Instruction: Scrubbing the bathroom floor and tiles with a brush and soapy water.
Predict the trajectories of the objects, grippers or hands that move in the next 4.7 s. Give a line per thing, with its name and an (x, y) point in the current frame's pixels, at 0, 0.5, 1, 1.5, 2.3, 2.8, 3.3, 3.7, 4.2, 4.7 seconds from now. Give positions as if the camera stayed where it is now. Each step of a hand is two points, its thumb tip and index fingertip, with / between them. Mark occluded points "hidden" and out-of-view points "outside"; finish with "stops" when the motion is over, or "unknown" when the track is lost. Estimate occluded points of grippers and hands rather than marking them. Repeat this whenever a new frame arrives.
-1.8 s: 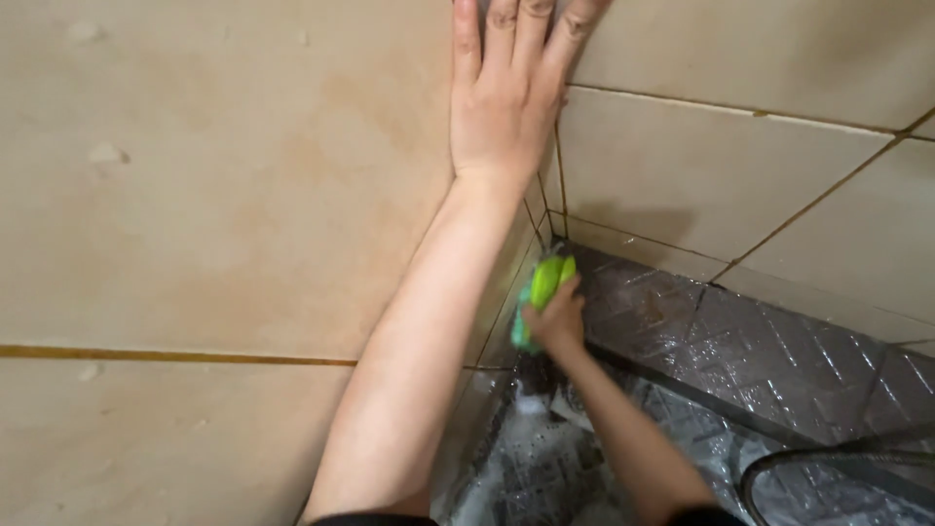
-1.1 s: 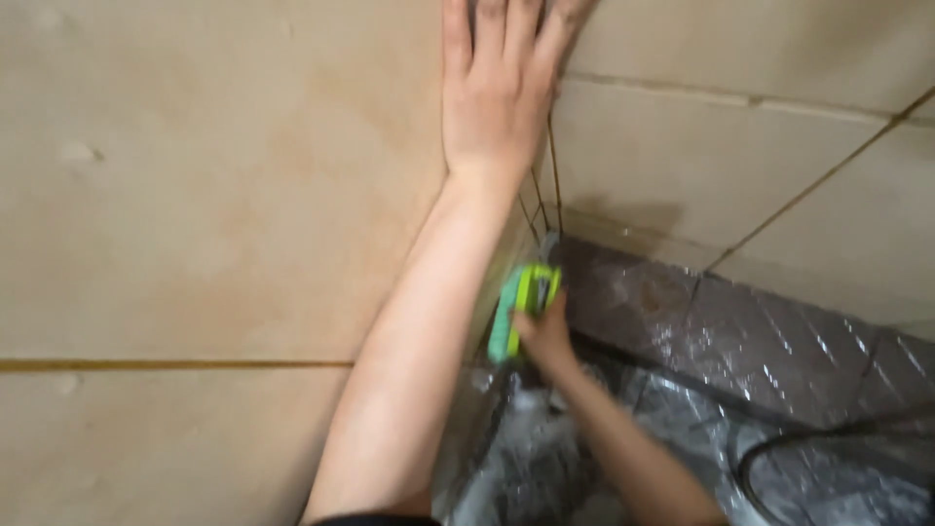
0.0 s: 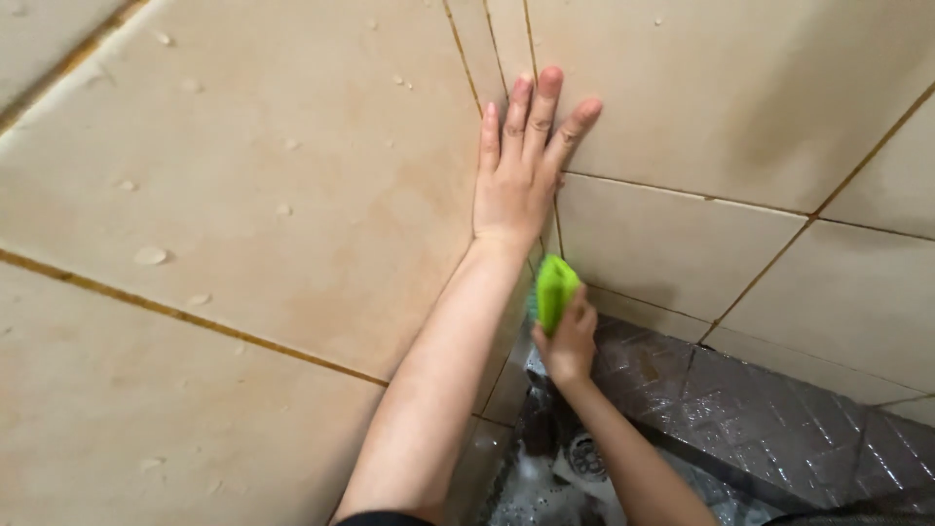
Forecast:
green scrub brush: (554, 295) (563, 271) (575, 268) (562, 322) (625, 306) (609, 291) (583, 307) (659, 329) (667, 347) (631, 325)
left hand: (555, 160)/(594, 98) (561, 145)/(599, 104) (577, 140)/(623, 105) (575, 116)/(620, 80) (558, 115)/(614, 89) (577, 120)/(630, 100) (581, 130)/(642, 100) (590, 127)/(650, 101) (590, 125)/(658, 103) (595, 132)/(662, 102)
right hand: (534, 323)/(584, 283) (541, 299)/(597, 259) (553, 296)/(605, 259) (547, 333)/(609, 297) (623, 339)/(651, 316) (605, 314)/(606, 307) (554, 321)/(559, 321) (604, 331)/(622, 316) (606, 359)/(608, 347) (590, 336)/(607, 336)

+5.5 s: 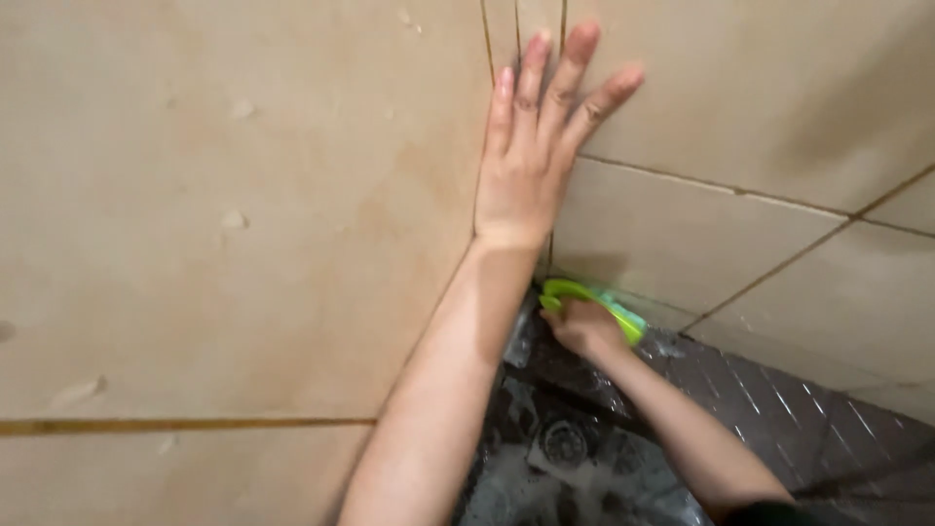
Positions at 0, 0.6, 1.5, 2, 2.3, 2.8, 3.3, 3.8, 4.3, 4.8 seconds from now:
green scrub brush: (593, 308) (629, 309) (563, 395) (588, 391) (604, 389) (630, 384) (691, 373) (648, 382) (702, 372) (648, 375)
left hand: (551, 116)/(625, 94) (560, 117)/(637, 88) (505, 252)/(538, 188) (606, 197)/(672, 114) (615, 196)/(684, 118) (595, 192)/(673, 123) (604, 168)/(698, 100) (609, 165)/(719, 101) (623, 157)/(729, 103) (626, 160)/(740, 108)
right hand: (546, 313)/(564, 309) (563, 319)/(582, 308) (543, 411)/(541, 406) unknown

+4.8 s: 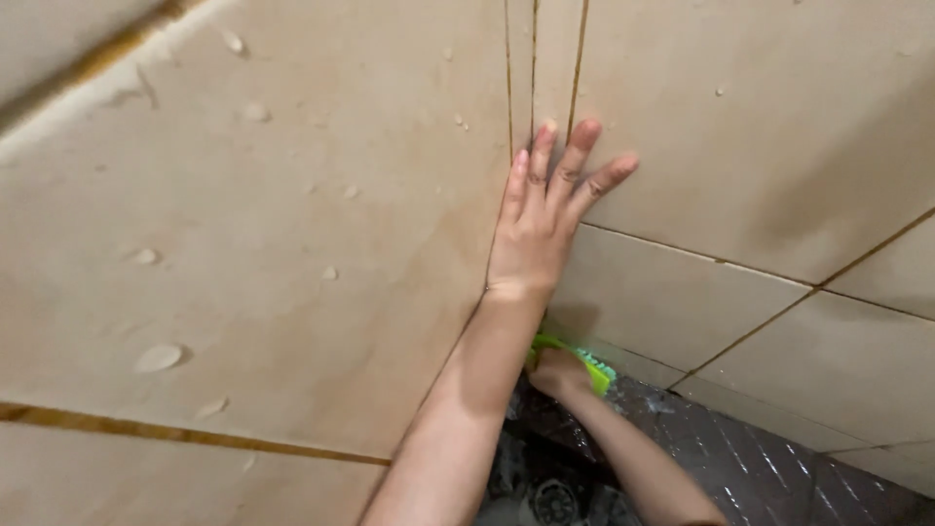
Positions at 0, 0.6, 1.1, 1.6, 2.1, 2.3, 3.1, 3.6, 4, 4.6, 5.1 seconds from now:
green scrub brush: (573, 361) (628, 384) (601, 374) (606, 374) (584, 355) (573, 338) (545, 365) (541, 377) (544, 375) (535, 388) (538, 374)
left hand: (558, 183)/(630, 160) (561, 179)/(635, 154) (564, 178)/(638, 159) (568, 187)/(640, 165) (574, 182)/(653, 160) (577, 168)/(653, 154) (571, 164)/(649, 145) (582, 171)/(658, 155) (575, 166)/(663, 153) (575, 163)/(660, 150) (588, 177)/(673, 157)
right hand: (529, 361)/(546, 364) (569, 375)/(586, 376) (549, 368)/(565, 371) (555, 377)/(572, 376) (539, 350)/(558, 348) (540, 341)/(557, 343) (560, 325)/(556, 351) (552, 341)/(555, 366) (564, 339)/(559, 362) (563, 344)/(547, 362) (556, 336)/(557, 376)

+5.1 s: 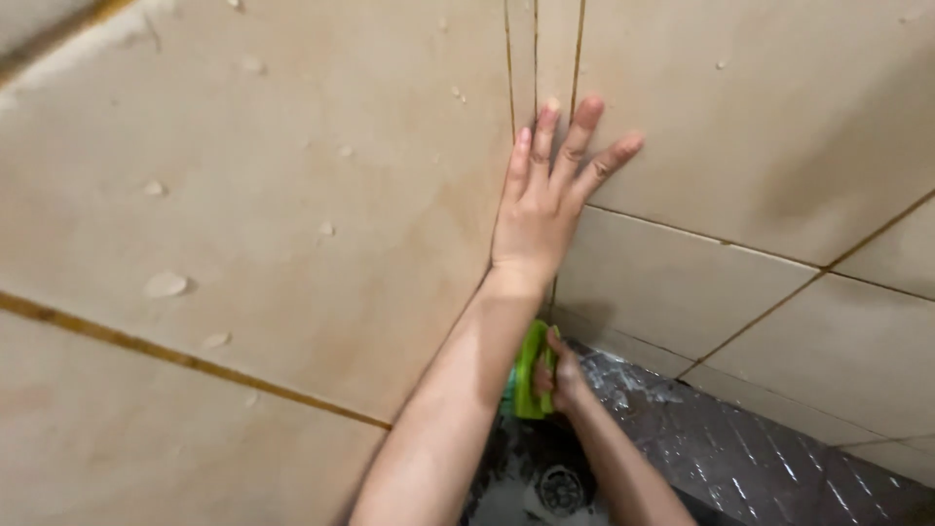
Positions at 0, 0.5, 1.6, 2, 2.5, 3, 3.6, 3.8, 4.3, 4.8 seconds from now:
green scrub brush: (530, 371) (529, 382) (559, 361) (552, 361) (552, 359) (546, 368) (545, 365) (546, 367) (546, 347) (538, 321)
left hand: (559, 167)/(633, 141) (566, 159)/(638, 126) (598, 180)/(666, 117) (591, 175)/(663, 110) (591, 161)/(658, 116) (586, 159)/(649, 109) (577, 144)/(642, 104) (580, 144)/(646, 105) (579, 159)/(645, 112) (571, 158)/(633, 115)
right hand: (547, 333)/(549, 372) (546, 335)/(535, 361) (567, 324)/(565, 350) (558, 313)/(557, 343) (559, 311)/(557, 339) (552, 314)/(554, 344) (550, 314)/(546, 339) (552, 312)/(546, 341) (553, 312)/(551, 340) (528, 291)/(531, 314)

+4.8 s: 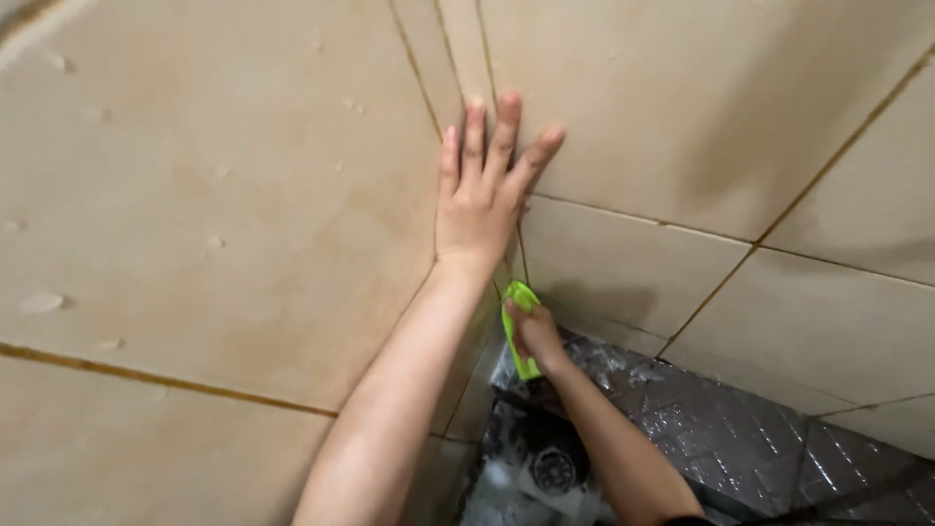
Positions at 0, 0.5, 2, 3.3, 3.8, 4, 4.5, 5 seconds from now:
green scrub brush: (522, 329) (522, 285) (530, 337) (537, 314) (530, 303) (531, 303) (526, 304) (534, 295)
left hand: (520, 171)/(559, 130) (513, 167)/(559, 117) (509, 145)/(543, 103) (516, 153)/(556, 113) (514, 152)/(554, 109) (510, 151)/(545, 109) (505, 159)/(535, 104) (499, 141)/(545, 108)
right hand: (513, 299)/(515, 322) (511, 299)/(517, 319) (564, 303)/(552, 314) (538, 350)/(543, 330) (517, 328)/(534, 313) (519, 333)/(541, 327) (508, 322)/(520, 314) (513, 314)/(523, 311)

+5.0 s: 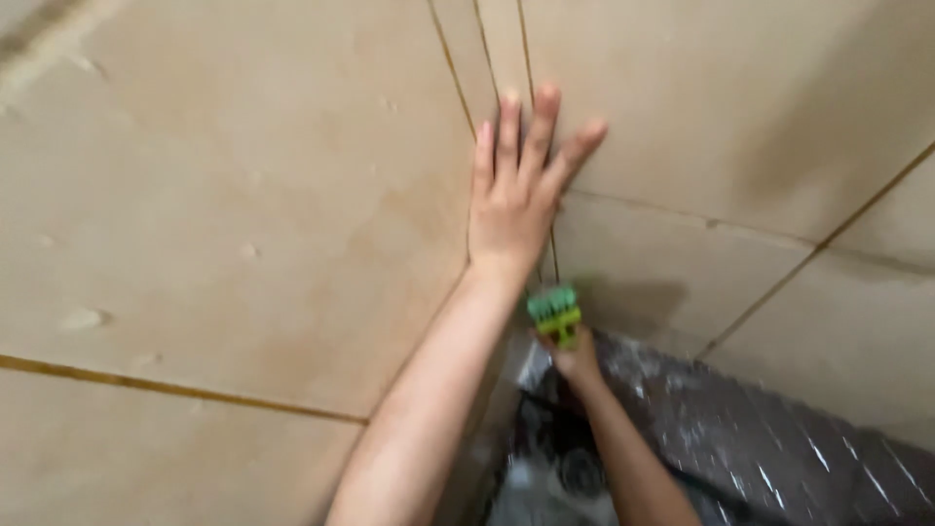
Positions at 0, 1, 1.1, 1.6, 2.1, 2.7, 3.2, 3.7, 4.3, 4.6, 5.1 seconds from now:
green scrub brush: (555, 314) (550, 309) (555, 309) (551, 305) (549, 319) (568, 347) (537, 405) (504, 396) (498, 396) (480, 403) (485, 372)
left hand: (538, 169)/(591, 143) (560, 178)/(607, 147) (561, 182)/(608, 145) (555, 174)/(607, 148) (563, 184)/(616, 123) (556, 321)/(555, 310) (494, 495)/(487, 484) (494, 525)/(478, 490) (499, 514)/(482, 481) (492, 525)/(471, 484) outside/(470, 481)
right hand: (534, 333)/(543, 330) (530, 336)/(544, 338) (531, 332)/(541, 329) (526, 327)/(537, 321) (542, 351)/(562, 342) (559, 343)/(610, 320) (537, 412)/(549, 391) (506, 388)/(508, 382) (491, 386)/(509, 380) (477, 386)/(501, 382) (471, 374)/(503, 375)

